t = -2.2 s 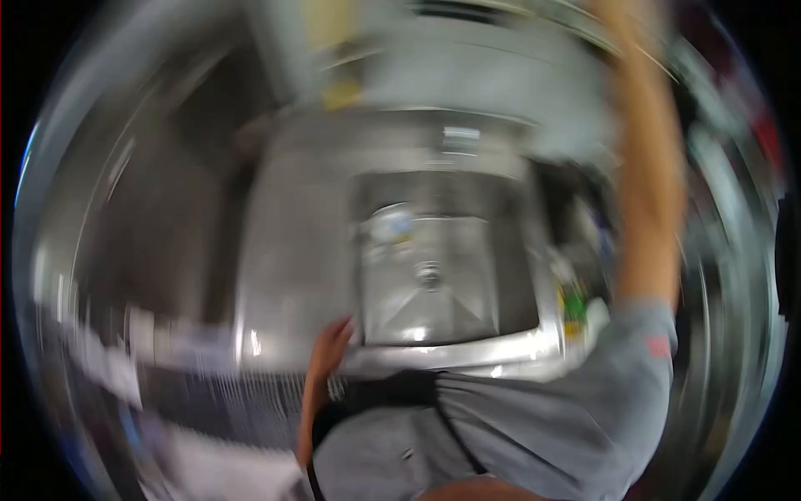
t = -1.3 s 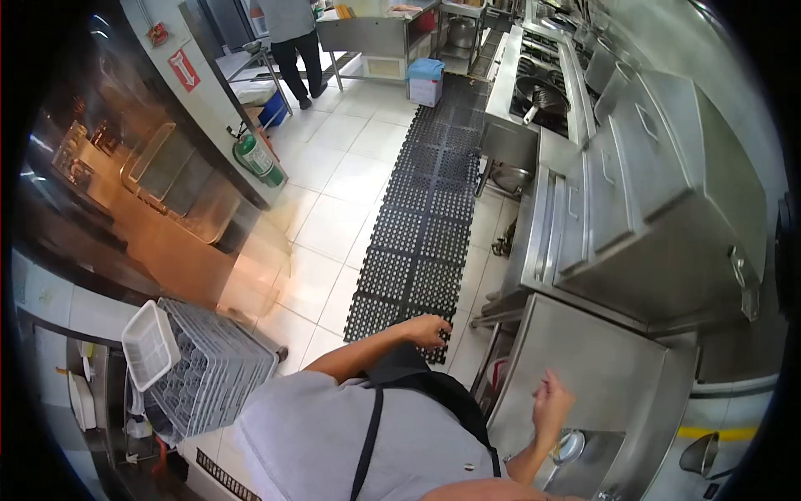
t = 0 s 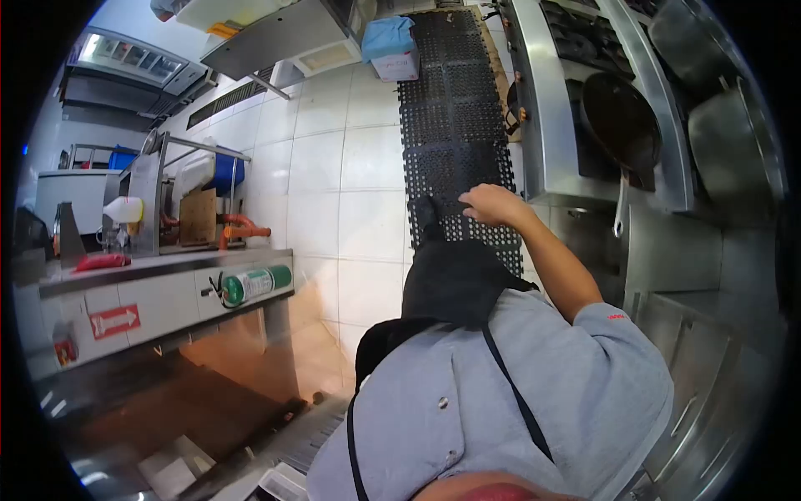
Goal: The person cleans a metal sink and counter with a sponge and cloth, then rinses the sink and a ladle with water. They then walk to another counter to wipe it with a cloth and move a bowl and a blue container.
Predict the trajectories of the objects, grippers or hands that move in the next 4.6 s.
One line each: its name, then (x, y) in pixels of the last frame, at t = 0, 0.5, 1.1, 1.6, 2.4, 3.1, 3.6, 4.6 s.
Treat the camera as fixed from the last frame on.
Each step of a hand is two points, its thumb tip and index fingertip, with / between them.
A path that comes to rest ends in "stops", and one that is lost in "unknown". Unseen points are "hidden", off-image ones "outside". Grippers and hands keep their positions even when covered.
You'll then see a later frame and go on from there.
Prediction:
blue cloth: (388, 39) (388, 39) (388, 39) (389, 35) (391, 43) (370, 17) outside outside
square metal tin with red and white label: (397, 65) (397, 65) (397, 65) (396, 62) (394, 58) (403, 16) outside outside
left hand: (381, 326)/(382, 326) (320, 111)/(320, 114) outside (386, 9)/(379, 10) (387, 12)/(387, 14) outside outside outside
right hand: (469, 212)/(470, 204) (470, 76)/(464, 63) outside outside (388, 28)/(389, 30) outside outside outside

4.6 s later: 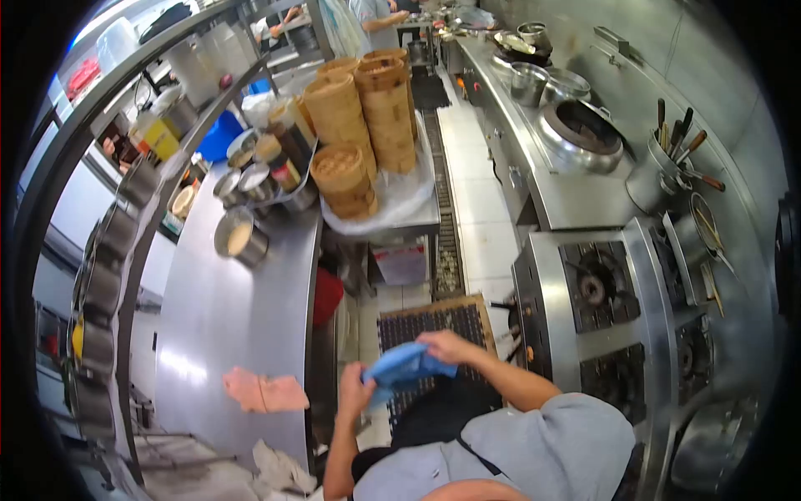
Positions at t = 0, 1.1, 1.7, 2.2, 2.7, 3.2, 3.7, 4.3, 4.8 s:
blue cloth: (405, 367) (464, 458) (438, 477) (400, 445) (373, 412) (349, 379) (328, 346) stops
left hand: (372, 375)/(367, 366) (411, 472)/(406, 467) (389, 487)/(388, 483) (388, 436)/(385, 433) (370, 418)/(358, 416) outside outside (362, 489)/(365, 491) (380, 475)/(379, 470)
right hand: (425, 349)/(418, 343) (507, 430)/(507, 411) (494, 463)/(496, 458) (453, 462)/(446, 452) (453, 465)/(450, 461) (452, 461)/(449, 459) outside (487, 441)/(488, 440) (485, 409)/(482, 402)

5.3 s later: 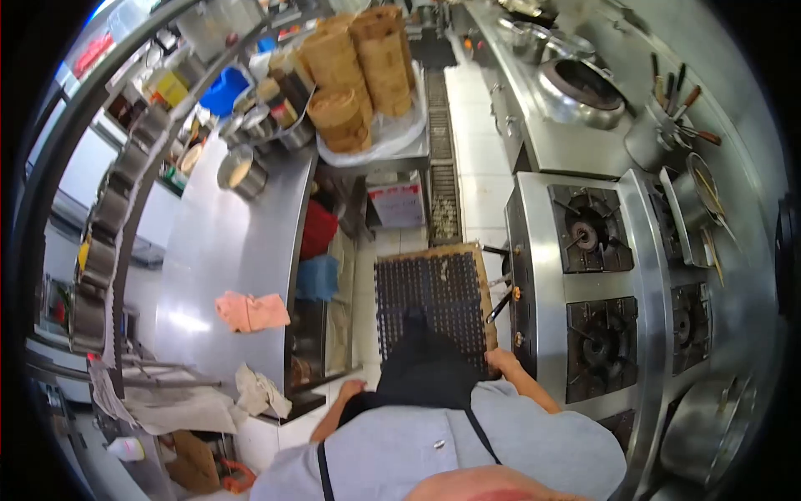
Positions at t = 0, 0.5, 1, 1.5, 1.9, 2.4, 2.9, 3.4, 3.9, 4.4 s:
left hand: (364, 387)/(364, 381) (359, 312)/(361, 316) (355, 251)/(358, 256) (395, 181)/(394, 190) (453, 108)/(463, 112) (403, 187)/(421, 196) (338, 387)/(358, 381) outside outside (182, 462)/(184, 458)
right hand: (490, 358)/(487, 352) (474, 272)/(476, 274) (466, 208)/(467, 208) (466, 184)/(461, 183) (448, 185)/(441, 187) (414, 218)/(412, 218) (389, 339)/(384, 331) (390, 446)/(386, 432) (250, 484)/(246, 474) (243, 453)/(246, 446)

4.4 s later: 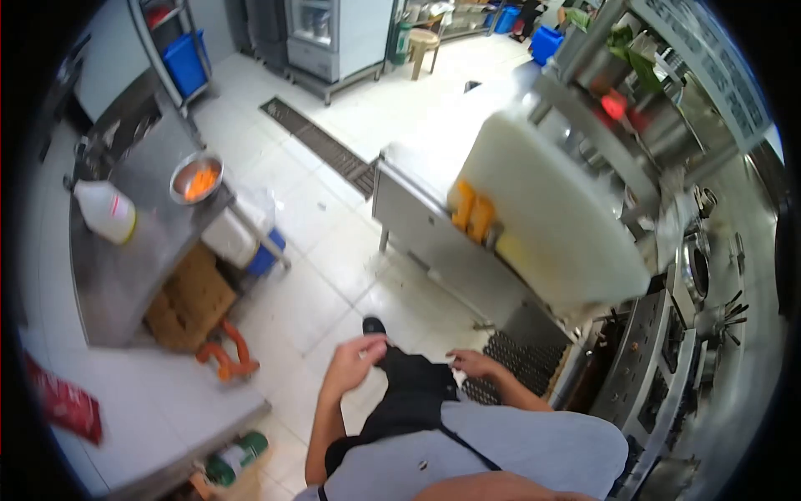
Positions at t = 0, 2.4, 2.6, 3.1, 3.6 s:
left hand: (378, 344)/(380, 337) outside outside (463, 6)/(465, 8) (479, 6)/(480, 7)
right hand: (451, 362)/(447, 353) (460, 44)/(462, 47) (486, 33)/(488, 35) (499, 62)/(502, 65) (510, 43)/(512, 46)

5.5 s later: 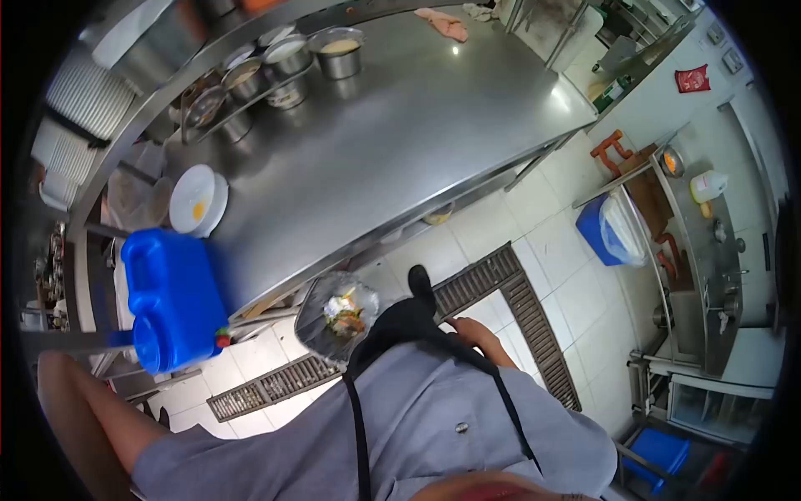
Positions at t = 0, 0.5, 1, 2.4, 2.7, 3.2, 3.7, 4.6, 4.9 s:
white bowl with yellow residue: (193, 199) (193, 199) (193, 199) (194, 194) (208, 187) (199, 190) stops

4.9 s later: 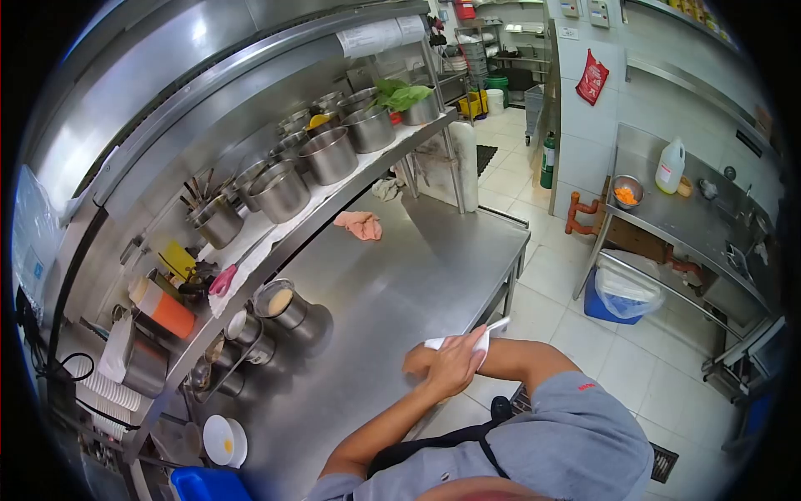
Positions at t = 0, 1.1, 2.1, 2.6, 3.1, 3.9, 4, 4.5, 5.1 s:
white paper towel: (468, 339) (391, 363) (317, 448) (319, 449) (323, 446) (396, 306) (400, 316) (394, 353) (404, 495)
small paper slip: hidden hidden (100, 327) (90, 305) (168, 359) (268, 371) (276, 371) (309, 372) hidden
left hand: (481, 349)/(480, 328) (366, 349)/(370, 348) (312, 444)/(303, 448) (312, 443)/(306, 447) (305, 435)/(305, 438) (395, 303)/(406, 300) (398, 314)/(401, 309) (411, 361)/(400, 354) (409, 497)/(397, 494)
right hand: (421, 366)/(414, 361) outside (98, 321)/(98, 318) (97, 337)/(93, 330) (191, 358)/(194, 348) (340, 272)/(340, 251) (336, 285)/(334, 266) (317, 373)/(304, 362) outside

